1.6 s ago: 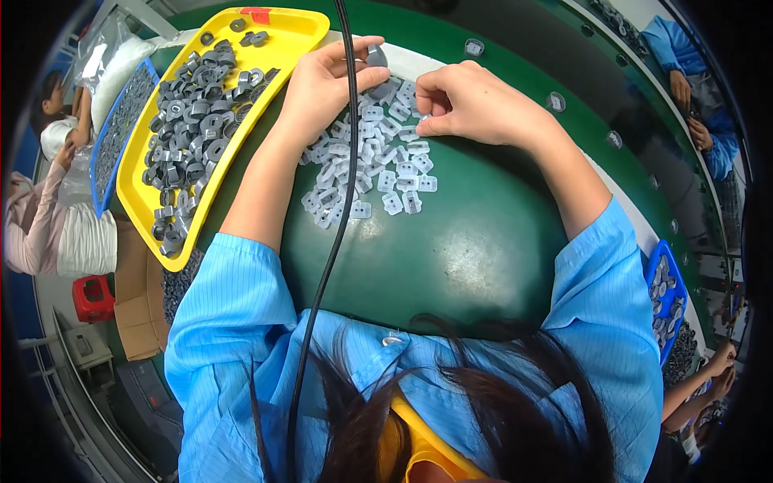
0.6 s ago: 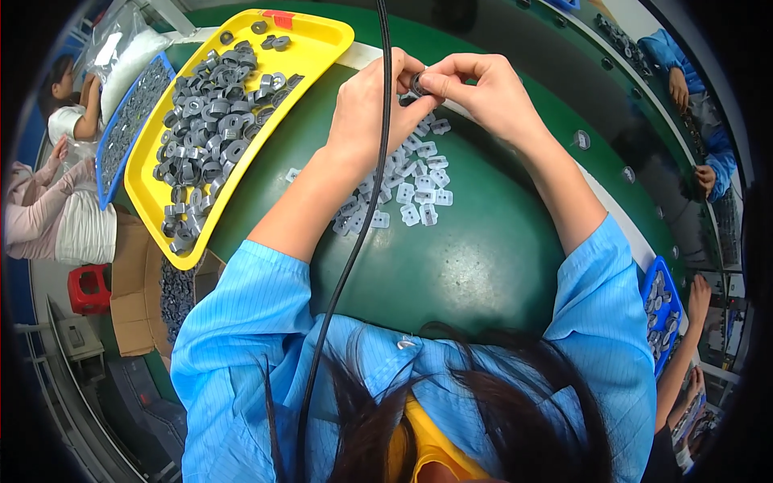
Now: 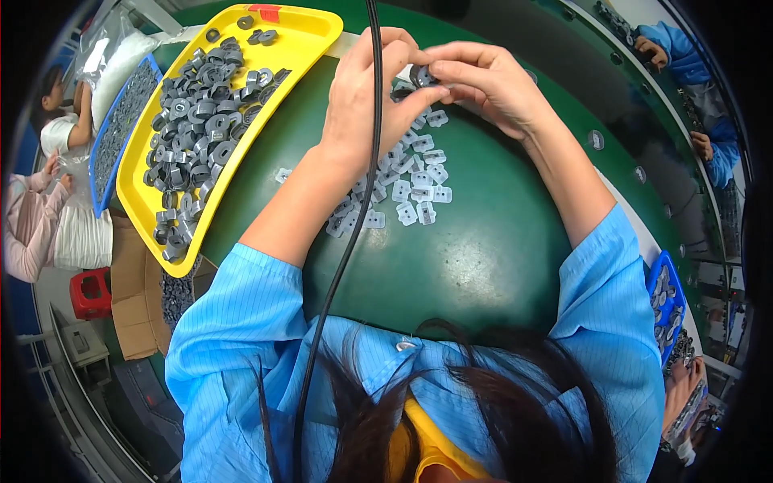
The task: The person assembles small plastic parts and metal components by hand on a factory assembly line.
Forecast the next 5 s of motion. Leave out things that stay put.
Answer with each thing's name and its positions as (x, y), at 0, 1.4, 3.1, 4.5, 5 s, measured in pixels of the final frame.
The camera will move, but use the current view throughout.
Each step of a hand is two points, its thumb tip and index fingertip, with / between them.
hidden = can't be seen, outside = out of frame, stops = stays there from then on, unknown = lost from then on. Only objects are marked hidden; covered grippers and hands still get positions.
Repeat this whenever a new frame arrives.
dark gray round plastic cap: (422, 76) (435, 75) (415, 66) (462, 122) (507, 55)
left hand: (438, 91)/(423, 59) (441, 93)/(437, 54) (427, 80)/(411, 50) (462, 145)/(471, 107) (353, 36)/outside
right hand: (437, 66)/(429, 62) (441, 71)/(437, 69) (424, 66)/(435, 64) (475, 131)/(452, 96) (506, 61)/(504, 45)

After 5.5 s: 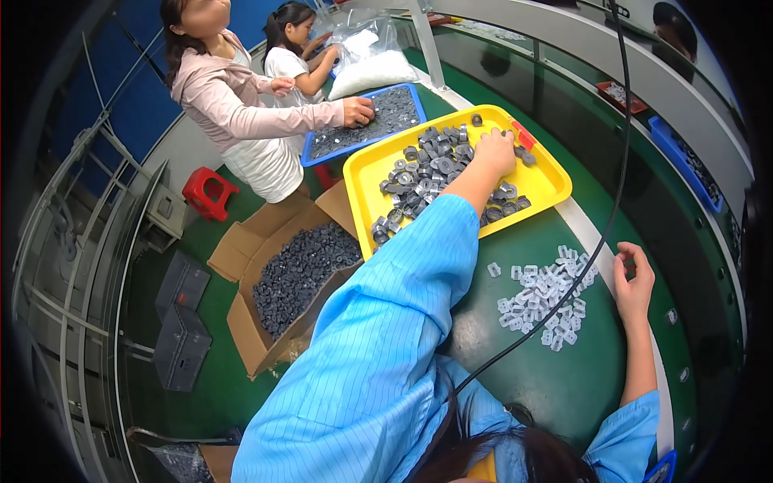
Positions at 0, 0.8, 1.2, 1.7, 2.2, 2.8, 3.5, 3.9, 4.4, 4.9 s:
dark gray round plastic cap: (664, 291) (687, 363) stops
handful of gray plastic caps: hidden (566, 218) (552, 238) (567, 230) (559, 238) (556, 240) (578, 240) (581, 240) (589, 252) (591, 232)
dark gray round plastic cap: hidden (583, 204) (582, 221) (591, 231) (595, 222) (593, 225) (593, 242) (599, 239) (606, 251) (596, 254)
left hand: (510, 157)/(505, 138) (544, 161)/(581, 188) (584, 223)/(582, 204) (589, 246)/(586, 219) (586, 206)/(592, 210) (588, 225)/(592, 207) (590, 257)/(596, 224) (593, 248)/(594, 229) (601, 264)/(609, 243) (596, 238)/(600, 237)
right hand: (620, 260)/(621, 250) (601, 260)/(601, 250) (610, 272)/(614, 268) (597, 277)/(605, 275) (599, 276)/(601, 276) (606, 281)/(611, 277) (601, 247)/(598, 245) (606, 240)/(605, 240) (610, 247)/(604, 243) (601, 255)/(599, 249)

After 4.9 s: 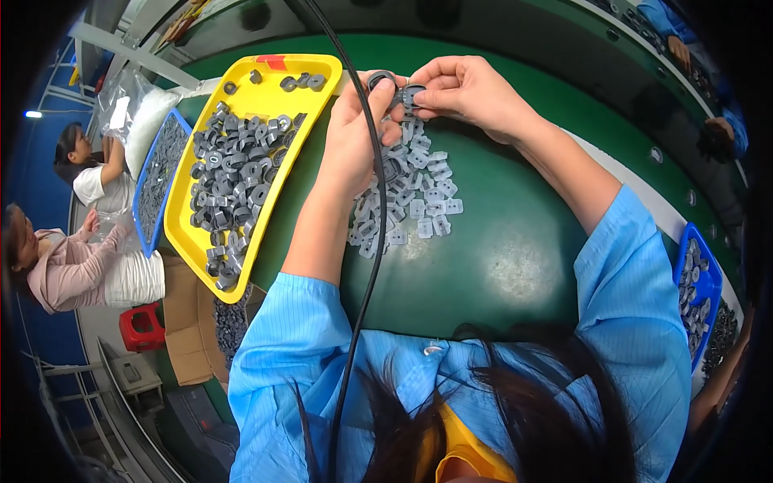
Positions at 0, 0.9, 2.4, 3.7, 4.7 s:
handful of gray plastic caps: (382, 85) (374, 78) (364, 110) (384, 103) (391, 107)
dark gray round plastic cap: (412, 99) (407, 94) (590, 107) stops
dark gray round plastic cap: hidden hidden (372, 97) (405, 95) (416, 100)
left hand: (391, 85)/(400, 80) (385, 76)/(392, 79) (391, 102)/(366, 82) (414, 103)/(392, 83) (418, 110)/(406, 82)
right hand: (419, 96)/(414, 91) (420, 98)/(405, 82) (436, 101)/(442, 90) (416, 93)/(424, 86) (428, 98)/(423, 90)

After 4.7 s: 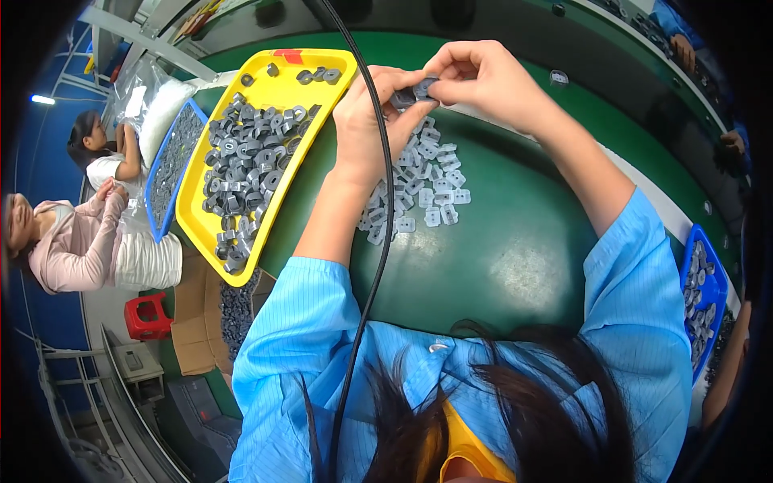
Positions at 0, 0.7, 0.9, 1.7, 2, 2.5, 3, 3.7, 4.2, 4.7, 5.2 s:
handful of gray plastic caps: (402, 98) (405, 98) (409, 101) (352, 89) (367, 109) hidden hidden hidden hidden hidden hidden
dark gray round plastic cap: (425, 89) (430, 89) (443, 91) (485, 68) (488, 59) (536, 77) stops
dark gray round plastic cap: hidden hidden hidden hidden hidden hidden (362, 98) (390, 78) (400, 83) (423, 102) (432, 83)
small translucent plastic plate: hidden hidden hidden hidden hidden hidden hidden (420, 74) (402, 80) (422, 101) (432, 82)
left hand: (429, 102)/(418, 74) (440, 107)/(425, 72) (441, 109)/(429, 77) (374, 89)/(360, 83) (380, 113)/(369, 98) (340, 151)/(335, 133) (377, 110)/(366, 90) (404, 90)/(387, 69) (416, 89)/(397, 66) (434, 116)/(430, 84) (444, 101)/(430, 57)
right hand: (438, 90)/(434, 83) (439, 87)/(427, 76) (445, 89)/(428, 81) (481, 66)/(483, 60) (492, 59)/(493, 51) (459, 99)/(449, 93) (444, 73)/(447, 70) (420, 75)/(428, 77) (406, 75)/(413, 69) (437, 101)/(430, 95) (429, 76)/(411, 70)

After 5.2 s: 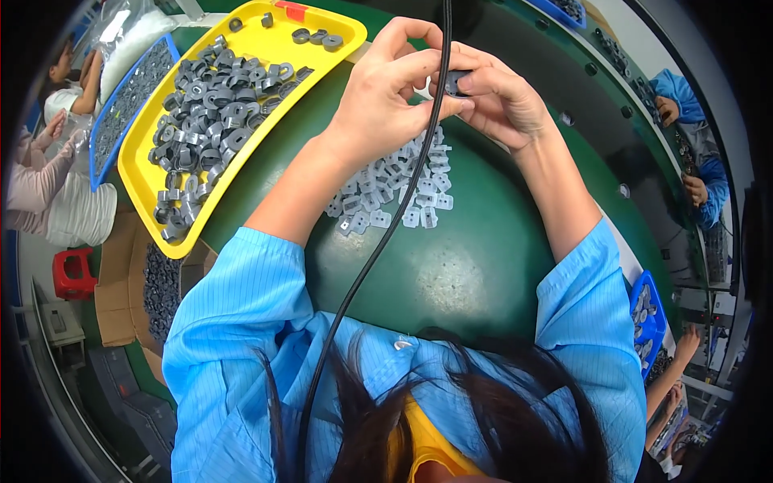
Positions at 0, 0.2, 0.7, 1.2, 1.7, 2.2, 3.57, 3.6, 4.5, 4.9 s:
dark gray round plastic cap: (454, 83) (463, 72) hidden hidden hidden hidden hidden hidden (571, 138) (571, 138)
dark gray round plastic cap: hidden hidden hidden (415, 69) (423, 75) (434, 75) (442, 73) (442, 73) (493, 80) (517, 85)
dark gray round plastic cap: hidden hidden hidden (385, 76) (397, 86) (406, 90) (402, 75) (402, 75) (369, 70) (372, 77)
left hand: (458, 105)/(463, 58) (408, 101)/(431, 47) (380, 91)/(358, 68) (403, 94)/(385, 67) (424, 95)/(409, 64) (435, 96)/(417, 64) (430, 73)/(437, 63) (429, 71)/(435, 58) (382, 78)/(376, 58) (378, 90)/(366, 66)
right hand: (456, 76)/(437, 63) (461, 73)/(458, 64) (441, 111)/(448, 105) (447, 67)/(440, 68) (433, 78)/(437, 73) (441, 69)/(435, 64) (443, 67)/(436, 62) (442, 68)/(436, 60) (441, 81)/(441, 69) (403, 111)/(401, 93)

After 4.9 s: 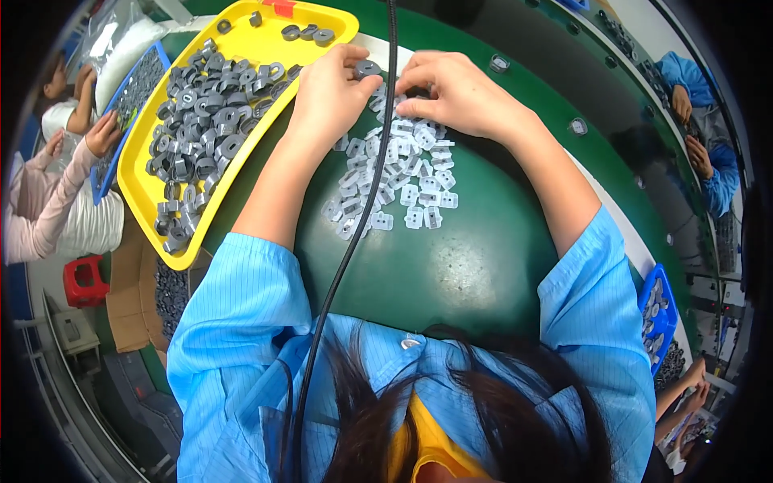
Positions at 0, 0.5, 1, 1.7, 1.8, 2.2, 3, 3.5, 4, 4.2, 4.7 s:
dark gray round plastic cap: (366, 69) (370, 57) (396, 59) (400, 59) (397, 61) (416, 73) (462, 78) (500, 73) (529, 70) stops
small translucent plastic plate: hidden (388, 89) (392, 51) (399, 58) (399, 60) (416, 69) (460, 77) hidden hidden hidden hidden
handful of gray plastic caps: hidden hidden hidden hidden hidden hidden hidden (312, 40) (335, 48) (349, 77) (392, 72)
dark gray round plastic cap: hidden hidden hidden hidden hidden hidden hidden hidden (343, 8) (357, 34) (396, 55)
small translucent plastic plate: hidden hidden hidden hidden hidden hidden hidden hidden (399, 88) (395, 89) (397, 50)
left hand: (374, 82)/(360, 57) (360, 39)/(372, 41) (410, 71)/(385, 47) (418, 69)/(379, 35) (421, 71)/(381, 38) (428, 83)/(400, 46) (423, 85)/(420, 44) (317, 50)/(322, 25) (331, 11)/(361, 15) (357, 37)/(379, 35) (414, 74)/(399, 36)
right hand: (401, 102)/(398, 84) (401, 96)/(403, 88) (403, 45)/(402, 46) (409, 54)/(409, 53) (407, 56)/(412, 46) (422, 64)/(416, 60) (466, 73)/(449, 63) (495, 37)/(492, 33) (409, 85)/(397, 74) (405, 97)/(396, 83) (409, 54)/(412, 49)

